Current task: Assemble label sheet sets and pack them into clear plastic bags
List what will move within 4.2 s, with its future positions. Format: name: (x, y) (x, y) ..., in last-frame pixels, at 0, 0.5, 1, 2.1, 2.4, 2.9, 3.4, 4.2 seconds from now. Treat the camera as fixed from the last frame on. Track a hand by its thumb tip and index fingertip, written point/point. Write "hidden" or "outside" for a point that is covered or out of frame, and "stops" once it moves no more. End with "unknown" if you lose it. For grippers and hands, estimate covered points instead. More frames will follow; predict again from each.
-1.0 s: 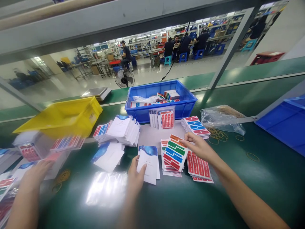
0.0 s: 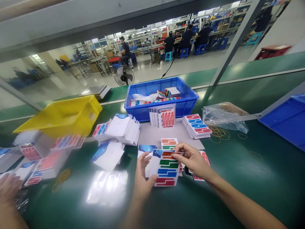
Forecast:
white and blue leaflet: (153, 165) (150, 164) (151, 163) (153, 163) (154, 163) (153, 162) (153, 163) (164, 170)
multicolour label sheet: (168, 169) (162, 170) (163, 169) (165, 168) (165, 168) (166, 168) (165, 168) (172, 161)
red label sheet: (201, 162) (201, 162) (200, 163) (200, 163) (200, 163) (199, 162) (198, 162) (179, 178)
left hand: (157, 171)/(150, 155) (158, 170)/(155, 162) (159, 169)/(156, 159) (161, 168)/(159, 161) (162, 168)/(159, 161) (162, 168)/(159, 161) (161, 169)/(159, 161) (173, 180)/(171, 169)
right hand: (172, 153)/(176, 154) (195, 166)/(193, 152) (204, 178)/(198, 165) unknown

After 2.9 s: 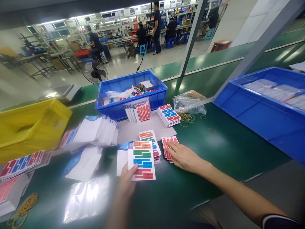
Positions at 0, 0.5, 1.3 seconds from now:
white and blue leaflet: (131, 158) (130, 159) (141, 163)
multicolour label sheet: (143, 160) (143, 161) (149, 152)
red label sheet: (171, 147) (170, 147) (153, 167)
left hand: (138, 162)/(137, 155) (137, 163)/(137, 155) (149, 170)/(148, 160)
right hand: (176, 158)/(167, 151) (175, 159)/(166, 151) (152, 194)/(149, 168)

